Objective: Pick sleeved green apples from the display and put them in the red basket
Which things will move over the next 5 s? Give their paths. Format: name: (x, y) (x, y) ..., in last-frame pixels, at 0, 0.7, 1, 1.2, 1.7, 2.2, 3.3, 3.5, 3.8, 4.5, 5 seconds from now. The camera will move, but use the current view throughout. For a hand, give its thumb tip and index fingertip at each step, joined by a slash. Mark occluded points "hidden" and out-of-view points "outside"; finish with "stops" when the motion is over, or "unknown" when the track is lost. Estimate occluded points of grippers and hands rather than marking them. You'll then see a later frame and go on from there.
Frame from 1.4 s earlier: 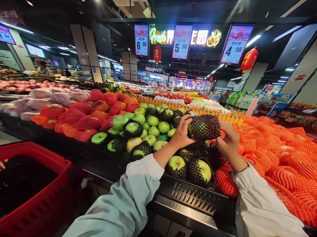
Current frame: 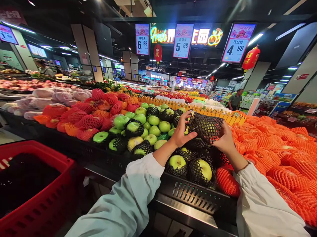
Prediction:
green apple in black foam net: (206, 128) (203, 130) (200, 126) (176, 111) (165, 125) (165, 128) (163, 132) stops
green apple in black foam net: (197, 145) (197, 145) (197, 145) (197, 145) (197, 145) (197, 145) (197, 145) (197, 145) (194, 141) (208, 129) (199, 141)
left hand: (196, 134)/(192, 113) (203, 141)/(199, 117) (200, 136)/(191, 112) (183, 119)/(162, 104) (171, 130)/(162, 118) (171, 139)/(163, 126) (182, 127)/(182, 126) (186, 134)/(188, 133) (186, 137)/(189, 136) (188, 144)/(188, 131) (185, 141)/(188, 132)
right hand: (203, 139)/(212, 122) (201, 144)/(207, 122) (203, 136)/(207, 122) (207, 129)/(211, 119) (208, 128)/(212, 120) (208, 128)/(211, 120) (200, 136)/(200, 124) (195, 146)/(194, 127) (195, 149)/(192, 133) (203, 133)/(211, 124) (198, 148)/(197, 134)

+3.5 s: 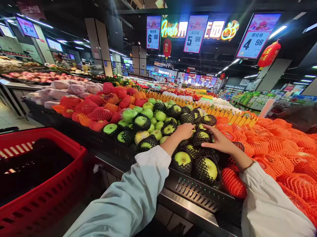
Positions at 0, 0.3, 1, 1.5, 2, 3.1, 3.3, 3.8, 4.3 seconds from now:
green apple in black foam net: (202, 138) (202, 139) (218, 128) (207, 139) (209, 137) (205, 144) (205, 144) (208, 141) (204, 131)
green apple: (203, 127) (203, 127) (203, 127) (203, 127) (199, 128) (210, 127) (211, 127) (214, 128) (232, 122)
left hand: (193, 132)/(195, 131) (192, 135)/(195, 134) (193, 142)/(195, 129) (190, 139)/(195, 130) (199, 127)/(193, 122) (212, 132)/(208, 118) (210, 129)/(211, 118) (211, 151)/(210, 125) (207, 136)/(201, 120)
right hand: (201, 144)/(201, 125) (200, 147)/(199, 131) (210, 132)/(220, 123) (204, 147)/(204, 133) (205, 142)/(206, 129) (206, 136)/(210, 121) (207, 135)/(212, 124) (208, 134)/(218, 125) (222, 125)/(237, 120)

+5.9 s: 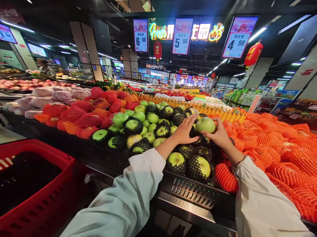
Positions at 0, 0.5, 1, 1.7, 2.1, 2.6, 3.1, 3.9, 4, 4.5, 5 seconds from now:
green apple: (206, 126) (195, 127) (195, 134) (194, 130) (190, 121) (197, 132) (200, 132) (204, 130) (204, 130) (203, 132) (197, 125)
black foam net sleeve: hidden (221, 151) (217, 141) (211, 126) (207, 128) (208, 129) (206, 133) (207, 129) (207, 130) (204, 132) (199, 124)
left hand: (197, 137)/(200, 117) (197, 136)/(197, 121) (196, 143)/(199, 127) (196, 139)/(195, 124) (196, 128)/(186, 115) (200, 140)/(199, 125) (200, 140)/(202, 122) (201, 138)/(201, 117) (204, 143)/(203, 118) (203, 146)/(201, 121) (200, 135)/(193, 117)
right hand: (201, 133)/(210, 123) (207, 139)/(217, 141) unknown

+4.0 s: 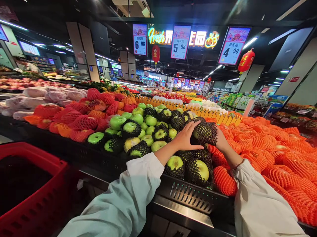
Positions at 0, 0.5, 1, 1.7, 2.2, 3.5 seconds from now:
green apple: (203, 133) (201, 135) (195, 128) (201, 131) (202, 136) (197, 140)
black foam net sleeve: (205, 133) (203, 135) (197, 127) (203, 131) (205, 136) (199, 142)
left hand: (203, 147)/(201, 121) (201, 149)/(199, 124) (198, 138)/(191, 120) (202, 142)/(200, 122) (203, 146)/(204, 124) (199, 151)/(198, 129)
right hand: (202, 136)/(204, 126) (198, 141)/(199, 128) (213, 127)/(213, 119) (200, 138)/(203, 124) (203, 134)/(201, 130) (197, 150)/(195, 132)

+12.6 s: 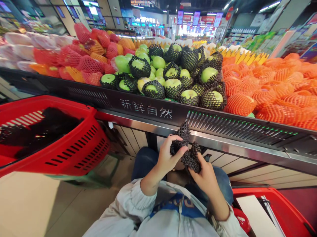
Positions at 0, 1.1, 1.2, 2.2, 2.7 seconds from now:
bunch of black foam net sleeves: (187, 150) (207, 154) (209, 150) (198, 58) (196, 62)
left hand: (185, 147)/(182, 141) (198, 161)/(198, 150) (195, 153)/(194, 146) (191, 77)/(186, 70) (187, 70)/(187, 69)
right hand: (191, 166)/(190, 155) (224, 148)/(233, 138) (230, 145)/(240, 135) unknown

